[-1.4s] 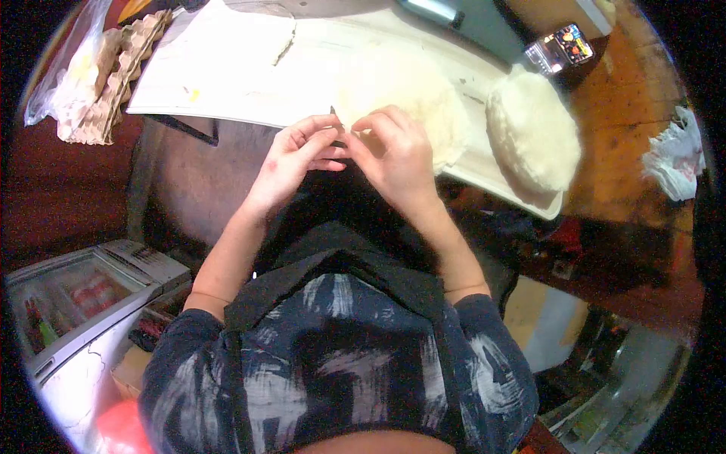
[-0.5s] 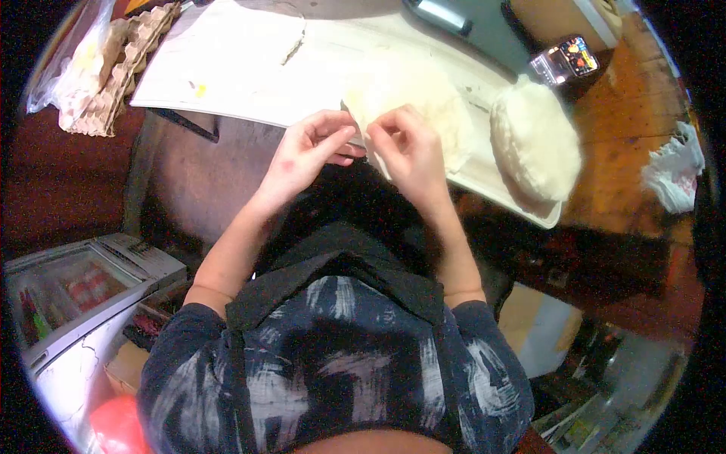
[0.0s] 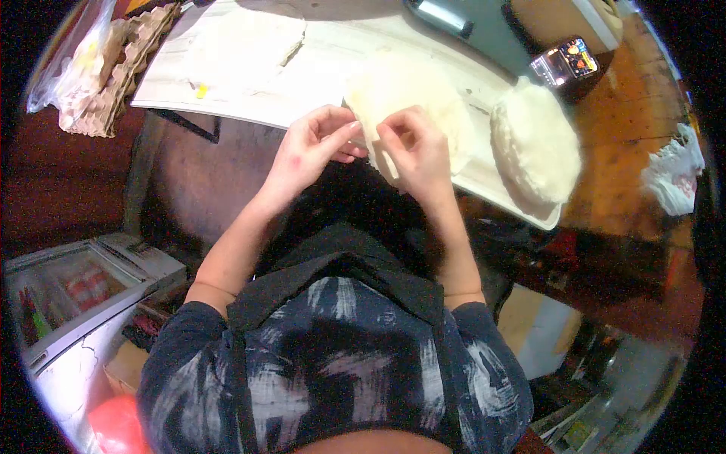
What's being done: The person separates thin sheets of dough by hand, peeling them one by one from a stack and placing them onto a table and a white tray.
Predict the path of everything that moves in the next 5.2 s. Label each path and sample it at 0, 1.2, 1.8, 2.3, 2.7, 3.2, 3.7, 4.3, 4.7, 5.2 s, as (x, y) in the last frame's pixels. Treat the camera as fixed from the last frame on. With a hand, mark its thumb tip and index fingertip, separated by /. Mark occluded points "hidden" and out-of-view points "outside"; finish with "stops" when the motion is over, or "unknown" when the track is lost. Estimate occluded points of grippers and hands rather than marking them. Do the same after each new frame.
thin stack of round dough sheets: (408, 108) (410, 109) (412, 108) (416, 106) (417, 105) stops
left hand: (355, 122)/(359, 119) (369, 133)/(365, 137) (367, 132)/(362, 135) (390, 119)/(382, 130) (379, 124)/(365, 131) (386, 112)/(374, 119) (376, 115)/(365, 111) (390, 107)/(376, 102) (387, 108)/(378, 105) (373, 107)/(362, 105)
right hand: (379, 127)/(388, 127) (383, 132)/(388, 131) (401, 125)/(409, 128) (396, 126)/(408, 131) (400, 121)/(411, 127) (401, 123)/(416, 131) (397, 114)/(404, 115) (403, 116)/(411, 122) (401, 112)/(409, 111) (408, 112)/(416, 116)

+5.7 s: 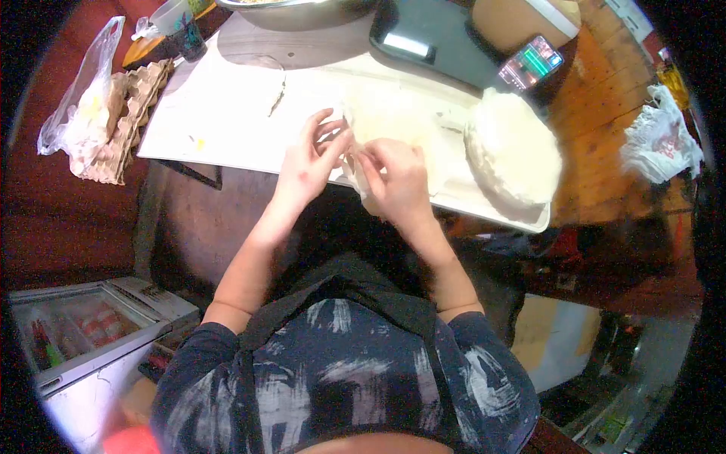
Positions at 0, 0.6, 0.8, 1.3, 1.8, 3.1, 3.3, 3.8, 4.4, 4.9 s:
thin stack of round dough sheets: (388, 136) (380, 143) (380, 142) (356, 155) (358, 150) (357, 141) stops
left hand: (347, 132)/(334, 109) (334, 113)/(330, 98) (342, 111)/(338, 94) (323, 180)/(320, 172) (318, 185)/(324, 180) (327, 173)/(328, 176) (332, 174)/(332, 177) (331, 173)/(329, 176) (330, 171)/(328, 179) (325, 176)/(315, 168)
right hand: (360, 155)/(366, 152) (348, 210)/(350, 172) (360, 203)/(353, 182) (414, 162)/(412, 147) (335, 186)/(336, 175) (344, 162)/(350, 163) (343, 163)/(349, 162) (348, 164)/(357, 163) (341, 172)/(347, 169) (343, 173)/(348, 168)

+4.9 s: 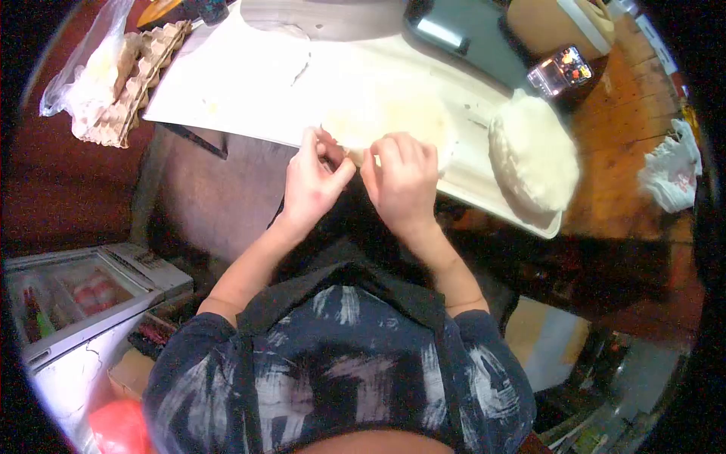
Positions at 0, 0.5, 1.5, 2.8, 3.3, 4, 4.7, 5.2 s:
thin stack of round dough sheets: (389, 123) (391, 124) (391, 121) (412, 121) (401, 131) stops
left hand: (347, 154)/(337, 144) (342, 144)/(324, 118) (332, 135)/(319, 76) (343, 110)/(355, 57) (355, 122)/(387, 83) (342, 108)/(361, 61) (350, 113)/(363, 82) (349, 95)/(361, 77)
right hand: (369, 153)/(376, 148) (358, 154)/(359, 135) (368, 135)/(367, 124) (431, 102)/(429, 94) (413, 99)/(416, 83) (410, 100)/(410, 98) (400, 85)/(412, 75) (416, 91)/(419, 82)

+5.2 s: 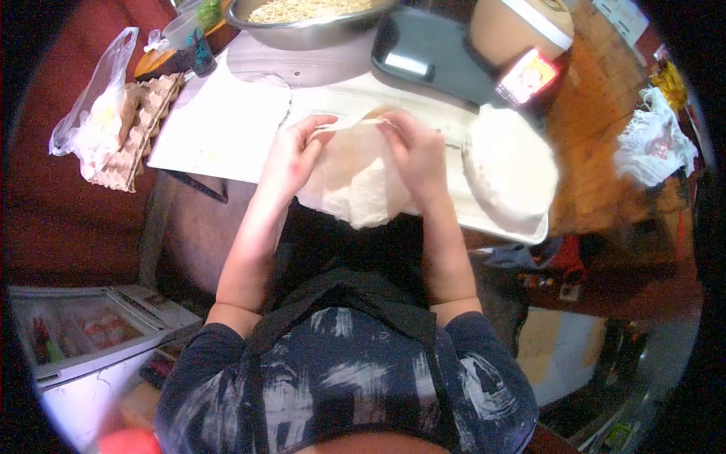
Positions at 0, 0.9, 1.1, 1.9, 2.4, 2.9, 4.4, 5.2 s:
thin stack of round dough sheets: (369, 168) (381, 162) (391, 153) (436, 150) (477, 161) (395, 135) (378, 172) (377, 172)
thin round dough sheet: (329, 170) (311, 164) (306, 155) (310, 124) (296, 129) (272, 134) stops
left hand: (324, 137)/(332, 120) (293, 115)/(292, 123) (277, 112)/(278, 124) (262, 91)/(265, 101) (249, 93)/(236, 94) (325, 141)/(327, 138) (344, 192)/(352, 191) (335, 182)/(342, 182)
right hand: (379, 126)/(382, 117) (396, 111)/(404, 116) (413, 109)/(416, 111) (481, 118)/(479, 128) (508, 122)/(504, 129) (437, 64)/(430, 65) (372, 181)/(376, 179) (368, 217)/(362, 203)

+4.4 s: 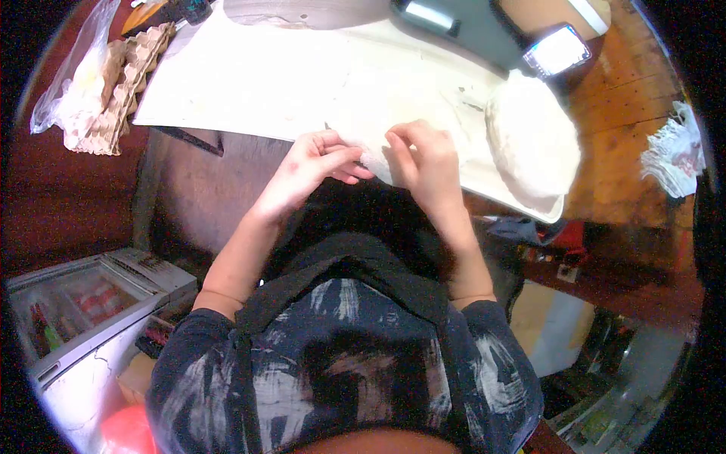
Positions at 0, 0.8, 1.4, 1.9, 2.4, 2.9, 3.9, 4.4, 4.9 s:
thin stack of round dough sheets: (397, 127) (396, 127) (402, 128) (401, 128) (401, 129) (402, 131) (400, 140) (373, 112) (376, 121)
left hand: (357, 147)/(365, 147) (347, 135)/(354, 136) (354, 157)/(359, 159) (355, 157)/(364, 158) (350, 158)/(359, 159) (353, 163)/(359, 162) (349, 161)/(358, 161) (363, 23)/(379, 28) (342, 90)/(354, 91)
right hand: (391, 136)/(395, 134) (381, 177)/(376, 161) (359, 169)/(371, 156) (371, 158)/(375, 156) (379, 165)/(381, 156) (366, 166)/(372, 158) (424, 169)/(436, 136) (392, 162)/(392, 141) (401, 198)/(395, 192)

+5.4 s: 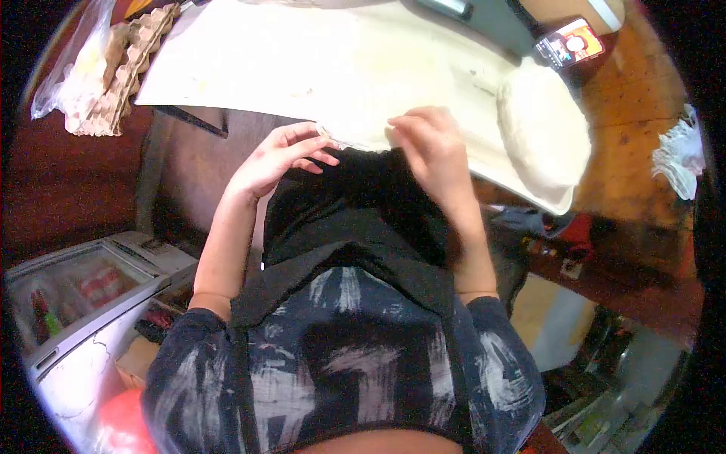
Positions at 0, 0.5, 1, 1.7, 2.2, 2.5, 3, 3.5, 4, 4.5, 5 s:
thin stack of round dough sheets: (374, 100) (373, 100) (375, 99) (373, 98) (372, 94) (379, 89) (390, 82) (401, 82) (389, 82) stops
left hand: (325, 131)/(333, 138) (325, 134)/(335, 141) (334, 132)/(344, 134) (331, 135)/(339, 135) (350, 122)/(340, 110) (351, 113)/(329, 93) (351, 102)/(340, 84) (349, 109)/(337, 90) (340, 113)/(331, 92) (337, 102)/(324, 78) (334, 102)/(325, 67)
right hand: (398, 130)/(398, 121) (369, 134)/(367, 125) (347, 133)/(350, 125) (355, 119)/(358, 118) (362, 110)/(364, 107) (361, 112)/(368, 106) (357, 124)/(368, 91) (362, 115)/(364, 90) (361, 113)/(360, 85) (351, 119)/(357, 95) (360, 99)/(365, 89)

